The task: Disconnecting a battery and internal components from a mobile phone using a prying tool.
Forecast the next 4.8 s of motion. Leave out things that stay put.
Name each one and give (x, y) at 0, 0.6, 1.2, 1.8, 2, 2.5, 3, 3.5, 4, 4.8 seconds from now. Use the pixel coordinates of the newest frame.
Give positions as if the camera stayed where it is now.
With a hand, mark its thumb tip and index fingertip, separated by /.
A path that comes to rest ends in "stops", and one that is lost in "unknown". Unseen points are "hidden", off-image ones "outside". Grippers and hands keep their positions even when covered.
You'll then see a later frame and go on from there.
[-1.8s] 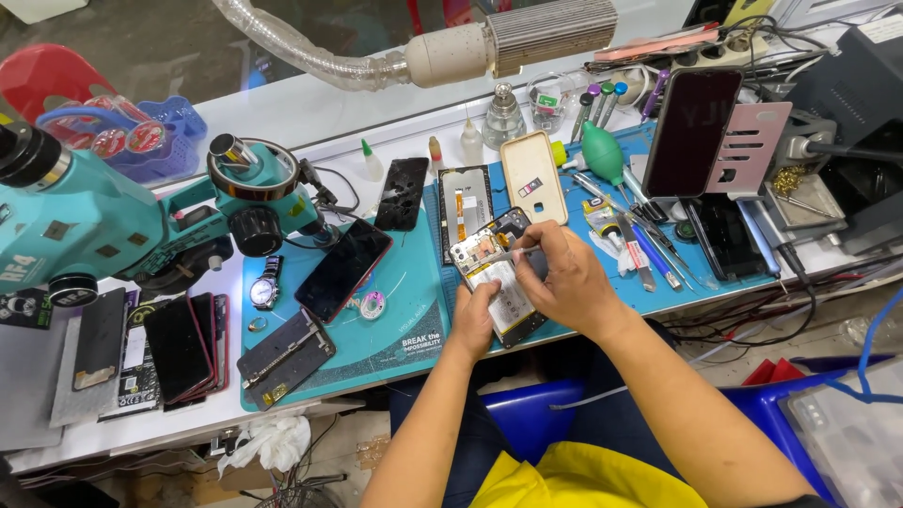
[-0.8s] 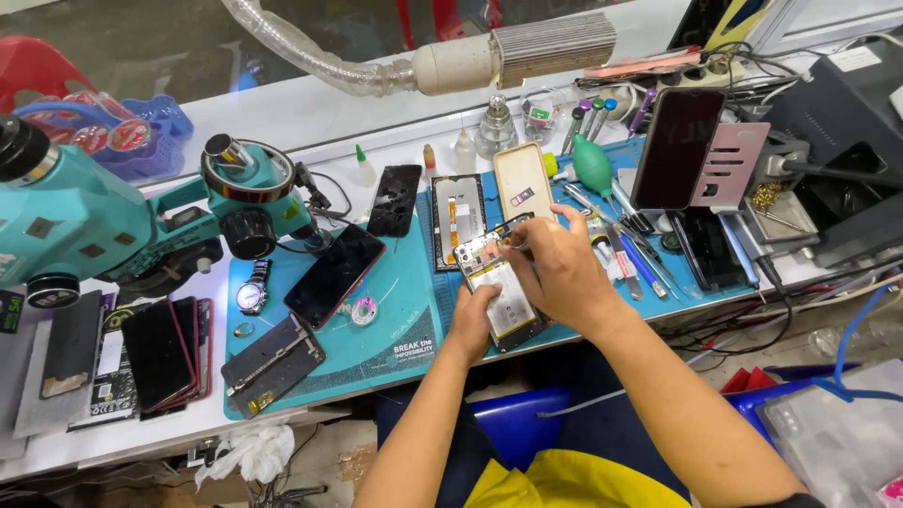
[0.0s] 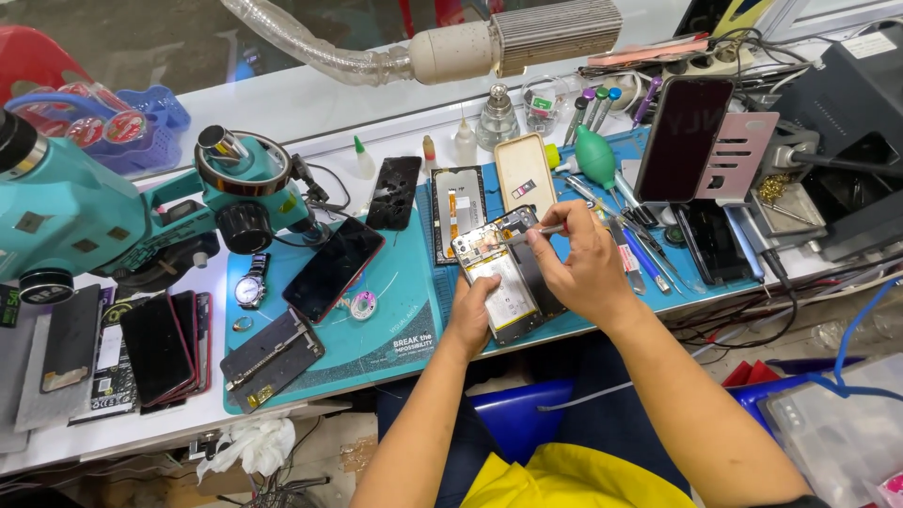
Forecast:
dark phone back cover: (536, 262) (520, 219) (520, 220) (520, 222) (534, 262) (542, 278) (535, 234) (533, 228) (531, 257) (538, 250)
red-capped precision screwdriver: (536, 233) (502, 253) (507, 248) (513, 244) (535, 235) (525, 246) (532, 246) (539, 247) (546, 247) (511, 238)
right hand: (534, 234)/(548, 228) (497, 257)/(503, 249) (494, 263)/(491, 245) (507, 249)/(513, 242) (528, 240)/(540, 232) (525, 247)/(514, 206) (515, 253)/(488, 233) (511, 260)/(489, 238) (554, 232)/(528, 208) (515, 246)/(495, 211)

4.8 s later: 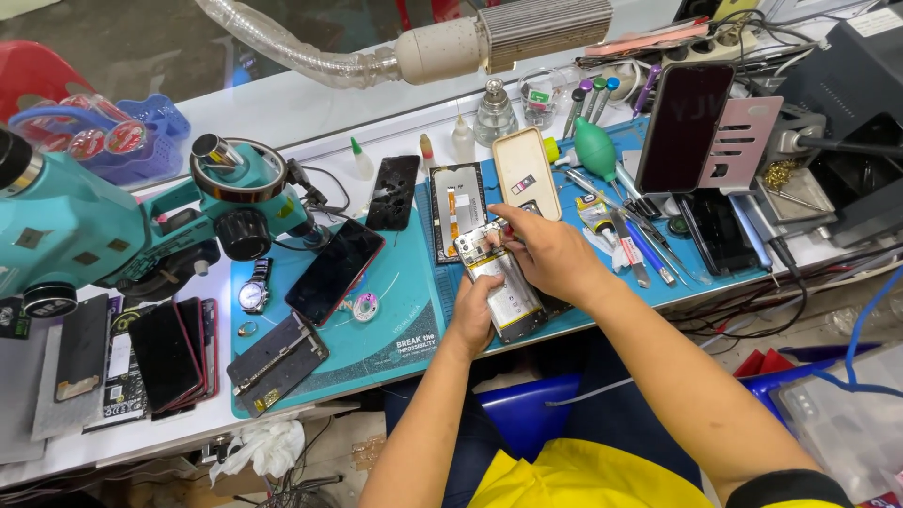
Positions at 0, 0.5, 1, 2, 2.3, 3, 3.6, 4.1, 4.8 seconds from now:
opened phone body: (499, 282) (502, 285) (494, 280) (475, 279) (490, 285) (501, 290) (498, 287) (492, 282) (494, 280)
dark phone back cover: (536, 247) (535, 216) (535, 256) (536, 210) stops
silver phone battery: (505, 291) (508, 292) (501, 287) (483, 286) (496, 293) (506, 300) (504, 295) stops
red-capped precision screwdriver: (509, 236) (504, 240) (562, 228) (576, 202) (553, 227) (535, 243) (557, 240) (567, 236) (637, 226)
left hand: (501, 276)/(497, 261) (503, 283)/(501, 265) (495, 274)/(492, 258) (460, 267)/(484, 244) (483, 273)/(503, 255) (497, 279)/(508, 269) (490, 273)/(493, 269) (484, 272)/(497, 251) (491, 266)/(503, 242)
right hand: (514, 243)/(492, 209) (516, 241)/(489, 217) (548, 229)/(551, 224) (553, 211)/(564, 199) (528, 240)/(523, 236) (518, 259)/(517, 257) (524, 256)/(525, 252) (541, 253)/(533, 234) (631, 243)/(632, 215)

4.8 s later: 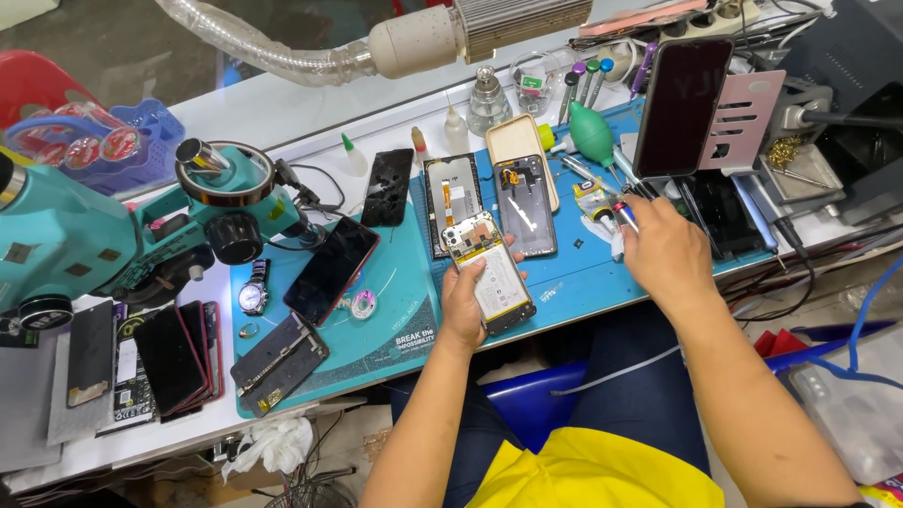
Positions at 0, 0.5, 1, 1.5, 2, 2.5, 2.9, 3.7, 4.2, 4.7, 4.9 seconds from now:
silver phone battery: (495, 282) (492, 279) (480, 277) (478, 278) (489, 278) (509, 268) (508, 265) (495, 265) (496, 264) (498, 269) (494, 277)
red-capped precision screwdriver: (625, 216) (623, 217) (659, 233) stops
flat metal prying tool with red label: (632, 238) (632, 238) (632, 238) (624, 223) (639, 193) (577, 230) (570, 243) (567, 254) (569, 249) (570, 249) (574, 244)
left hand: (484, 260)/(497, 235) (463, 252)/(486, 233) (414, 264)/(473, 223) (452, 251)/(486, 231) (471, 255)/(483, 237) (474, 249)/(468, 231) (474, 247)/(468, 228) (526, 246)/(467, 235) (517, 243)/(471, 236) (515, 247)/(472, 237) (495, 261)/(475, 237)
right hand: (629, 231)/(629, 201) (620, 233)/(625, 209) (511, 288)/(502, 272) (618, 248)/(629, 242) (649, 211)/(655, 212) (539, 241)/(546, 232) (538, 245)/(545, 238) (528, 258)/(540, 258) (533, 256)/(551, 258) (533, 264)/(552, 259) (544, 254)/(558, 248)

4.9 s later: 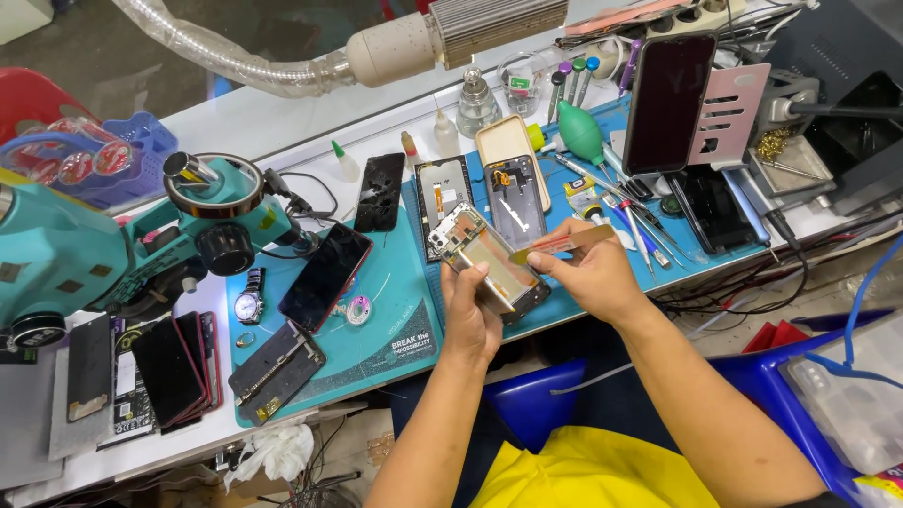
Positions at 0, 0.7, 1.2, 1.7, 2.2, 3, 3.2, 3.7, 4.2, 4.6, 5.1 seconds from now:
opened phone body: (487, 264) (473, 259) (450, 265) (459, 265) (476, 271) (499, 285) (494, 279) (491, 275) (454, 272) (499, 250) (504, 264)
silver phone battery: (480, 281) (496, 269) (517, 214) (518, 213) (530, 213) stops
flat metal prying tool with red label: (563, 244) (620, 236) stops
left hand: (485, 264)/(465, 240) (432, 264)/(488, 233) (385, 274)/(436, 224) (390, 271)/(448, 225) (407, 275)/(471, 227) (473, 271)/(496, 234) (443, 258)/(476, 220) (424, 260)/(470, 227) (376, 263)/(445, 229) (452, 281)/(471, 269) (467, 281)/(490, 277)
right hand: (533, 255)/(547, 248) (508, 277)/(507, 277) (534, 222)/(542, 214) (526, 223)/(550, 216) (513, 234)/(514, 225) (496, 255)/(504, 257) (506, 255)/(501, 256) (482, 250)/(484, 255) (491, 314)/(492, 282) (529, 247)/(534, 249) (555, 265)/(554, 260)

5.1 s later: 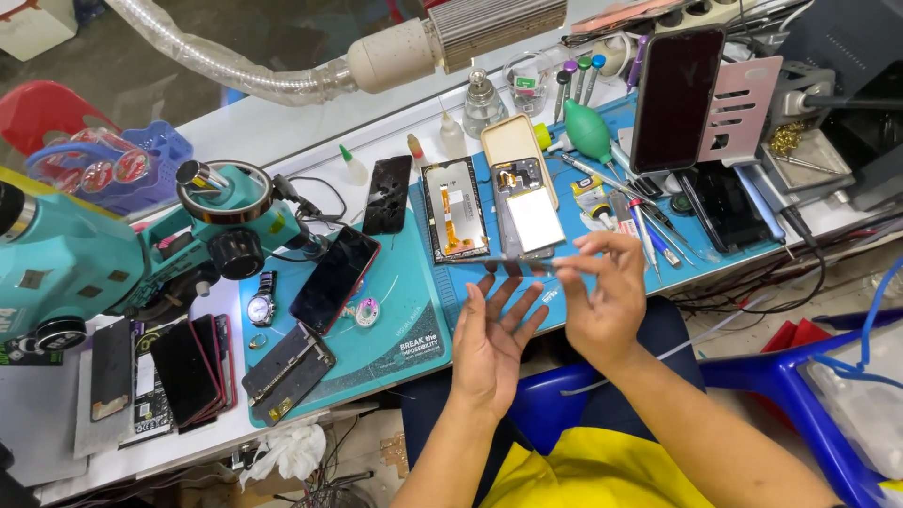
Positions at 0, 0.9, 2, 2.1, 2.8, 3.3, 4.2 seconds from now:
opened phone body: (508, 264) (485, 259) (520, 249) (520, 250) (492, 256) (502, 279) (508, 251)
flat metal prying tool with red label: (626, 223) (620, 217) (589, 208) (589, 208) (616, 310) (570, 331) (578, 233)
left hand: (471, 281)/(495, 276) (507, 262)/(459, 215) (542, 262)/(495, 207) (542, 261)/(497, 206) (433, 238)/(454, 251) (472, 267)/(465, 292) (540, 254)/(479, 211)
right hand: (559, 264)/(558, 259) (620, 258)/(628, 247) (550, 229)/(555, 219) (553, 229)/(556, 219) (571, 270)/(580, 284) (541, 299)/(546, 305) (529, 233)/(536, 232)

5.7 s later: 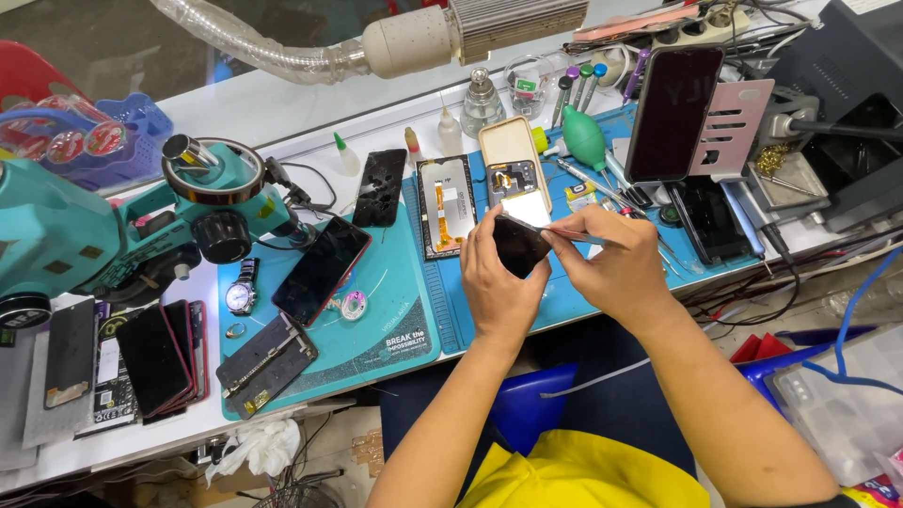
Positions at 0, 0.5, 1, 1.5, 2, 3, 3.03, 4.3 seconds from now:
opened phone body: (519, 244) (511, 248) (524, 253) (524, 253) (517, 253) (511, 273) (511, 272) (499, 268)
flat metal prying tool with red label: (576, 236) (546, 263) (592, 218) (581, 223) (543, 259) (563, 226) (562, 225) (565, 257)
left hand: (542, 255)/(497, 206) (535, 252)/(496, 214) (540, 266)/(506, 214) (539, 266)/(507, 215) (536, 256)/(510, 219) (545, 271)/(494, 242) (546, 272)/(494, 245) (535, 275)/(475, 242)
right hand: (550, 227)/(559, 232) (541, 241)/(536, 255) (543, 226)/(558, 222) (539, 227)/(550, 228) (535, 236)/(537, 257) (520, 247)/(526, 247) (519, 248)/(526, 247) (529, 261)/(535, 267)

